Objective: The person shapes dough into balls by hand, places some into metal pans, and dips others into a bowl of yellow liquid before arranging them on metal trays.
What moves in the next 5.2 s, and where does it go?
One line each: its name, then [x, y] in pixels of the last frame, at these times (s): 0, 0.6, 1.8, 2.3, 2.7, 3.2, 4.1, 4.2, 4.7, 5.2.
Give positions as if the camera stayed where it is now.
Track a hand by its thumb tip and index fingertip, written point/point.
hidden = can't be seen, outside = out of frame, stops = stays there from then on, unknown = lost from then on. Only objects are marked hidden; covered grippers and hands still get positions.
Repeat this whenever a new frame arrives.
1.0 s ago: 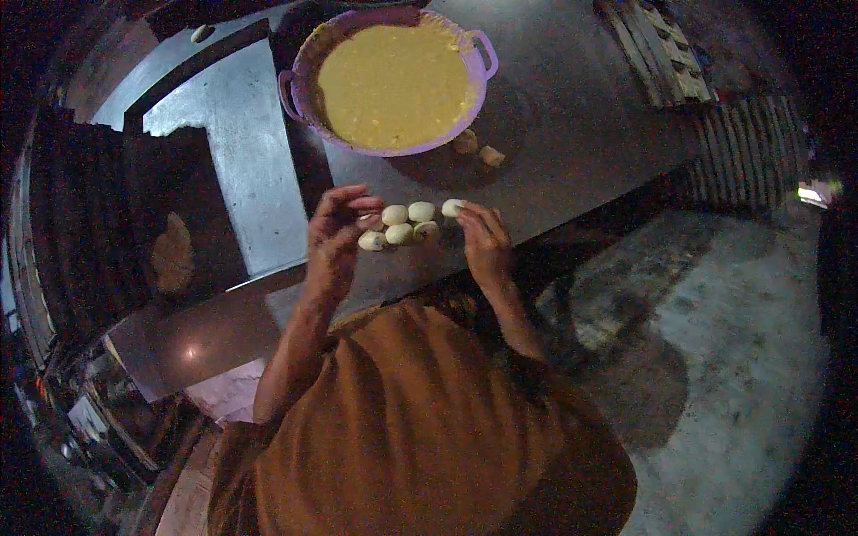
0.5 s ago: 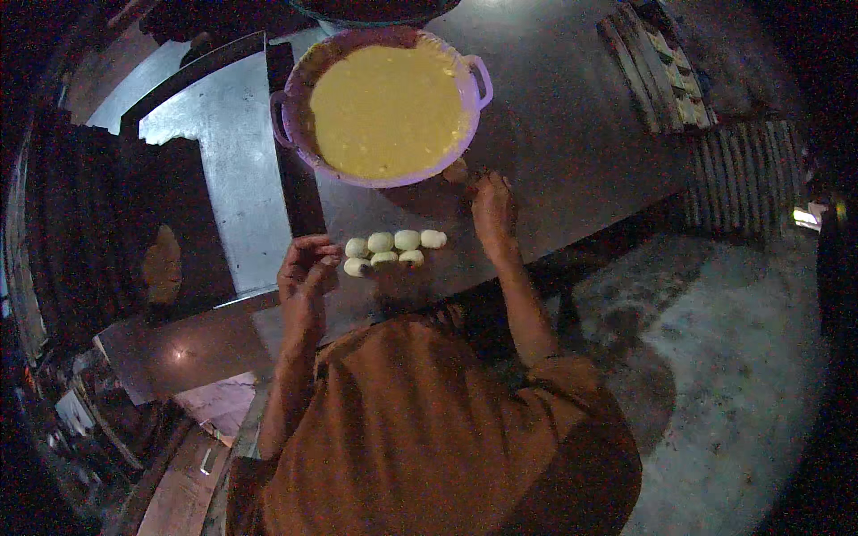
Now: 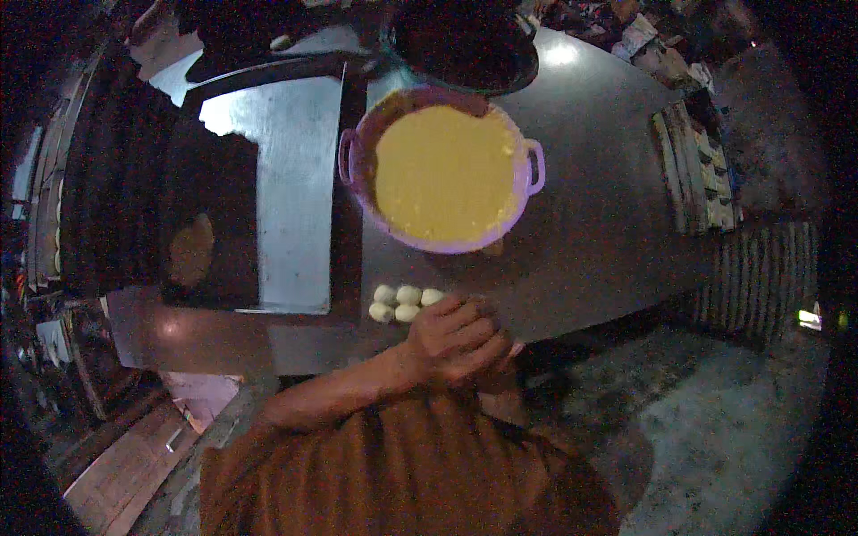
flat dough piece for filling: [510, 171] [478, 63] [372, 267] [334, 319] [325, 366] [347, 359] [382, 347] [389, 349] [437, 365] [466, 341]
left hand: [499, 347]/[506, 331] [359, 294]/[364, 287] [347, 276]/[377, 262] [342, 320]/[335, 299] [317, 330]/[335, 326] [335, 320]/[345, 302] [377, 334]/[386, 322] [384, 348]/[391, 336] [437, 363]/[443, 341] [429, 333]/[437, 304]
right hand: [469, 344]/[462, 325] [479, 68]/[465, 66] [401, 280]/[401, 202] [376, 335]/[358, 320] [370, 353]/[357, 337] [346, 347]/[344, 334] [395, 337]/[391, 322] [402, 341]/[409, 319] [448, 364]/[449, 360] [467, 341]/[467, 332]

